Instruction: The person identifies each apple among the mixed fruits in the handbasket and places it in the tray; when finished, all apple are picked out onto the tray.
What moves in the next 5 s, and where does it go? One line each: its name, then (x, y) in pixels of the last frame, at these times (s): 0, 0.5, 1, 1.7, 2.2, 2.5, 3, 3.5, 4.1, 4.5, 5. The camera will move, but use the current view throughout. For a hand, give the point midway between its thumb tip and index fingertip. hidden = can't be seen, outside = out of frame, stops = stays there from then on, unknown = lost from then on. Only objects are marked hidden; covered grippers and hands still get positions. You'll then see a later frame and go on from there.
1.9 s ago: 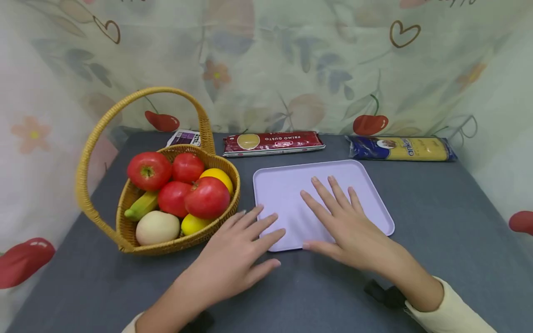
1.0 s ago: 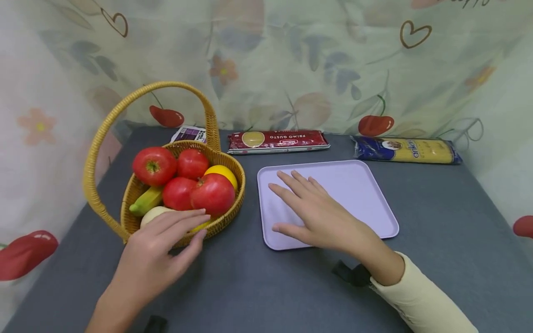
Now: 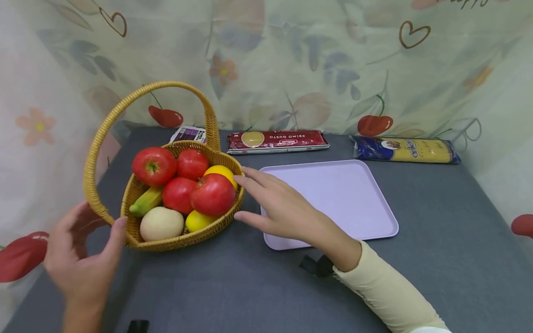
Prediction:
red apple: (213, 195) (213, 195) (214, 195) (212, 195) (209, 198) (209, 196) (234, 172) (263, 158) (270, 168) stops
right hand: (237, 197) (219, 196) (219, 197) (212, 199) (208, 202) (211, 203) (235, 180) (262, 165) (269, 172) stops

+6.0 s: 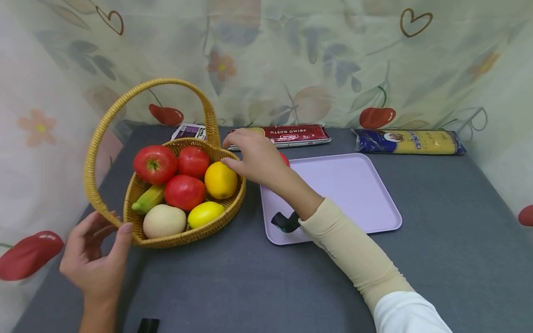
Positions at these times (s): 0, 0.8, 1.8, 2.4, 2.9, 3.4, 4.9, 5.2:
red apple: (156, 165) (156, 165) (150, 166) (148, 165) (159, 176) (173, 186) (216, 190) (227, 184)
right hand: (225, 157) (162, 166) (154, 165) (155, 165) (165, 174) (180, 183) (222, 186) (234, 180)

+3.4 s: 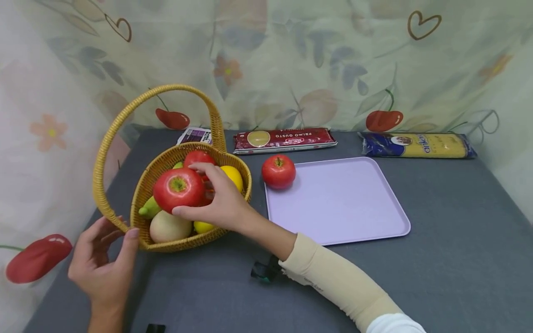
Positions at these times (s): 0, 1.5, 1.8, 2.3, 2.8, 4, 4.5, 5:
red apple: (179, 191) (222, 195) (233, 188) (261, 165) (285, 151) (312, 164) (313, 170) (312, 170)
right hand: (186, 187) (227, 190) (240, 184) (267, 162) (290, 147) (313, 161) (315, 165) (309, 157)

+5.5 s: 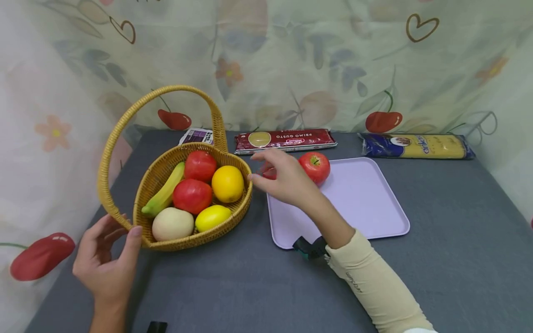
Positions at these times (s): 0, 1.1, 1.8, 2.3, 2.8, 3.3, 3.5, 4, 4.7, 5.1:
red apple: (192, 196) (178, 190) (176, 189) (178, 189) (193, 192) (208, 192) (218, 186) (252, 174) (300, 151) (332, 141)
right hand: (252, 169) (182, 192) (178, 195) (181, 193) (196, 198) (210, 199) (220, 194) (252, 181) (300, 156) (331, 144)

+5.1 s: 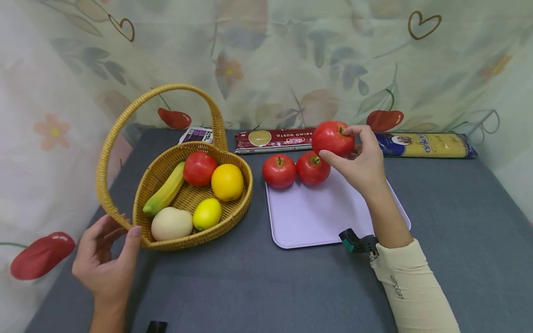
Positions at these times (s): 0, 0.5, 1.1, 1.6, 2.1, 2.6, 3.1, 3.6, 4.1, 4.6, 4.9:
red apple: (333, 141) (348, 147) (347, 164) stops
red apple: (200, 169) (200, 169) (200, 169) (200, 169) (200, 169) (200, 169) (197, 167) (195, 169) (187, 171) (185, 167) (184, 163)
right hand: (332, 143) (347, 147) (342, 162) (342, 160) (308, 153) (214, 173) (192, 171) (190, 173) (188, 171) (188, 167) (187, 163)

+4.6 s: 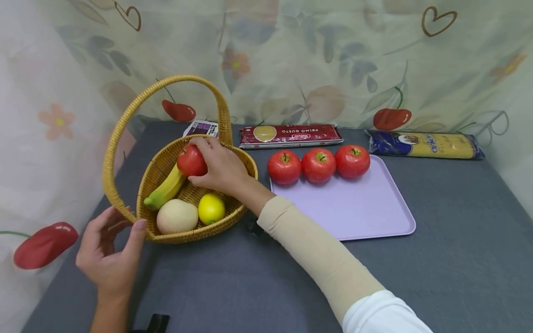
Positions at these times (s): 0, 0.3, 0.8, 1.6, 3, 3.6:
red apple: (193, 161) (192, 157) (194, 155) (208, 157) (285, 176) hidden
right hand: (193, 161) (192, 157) (196, 154) (211, 156) (286, 176) unknown

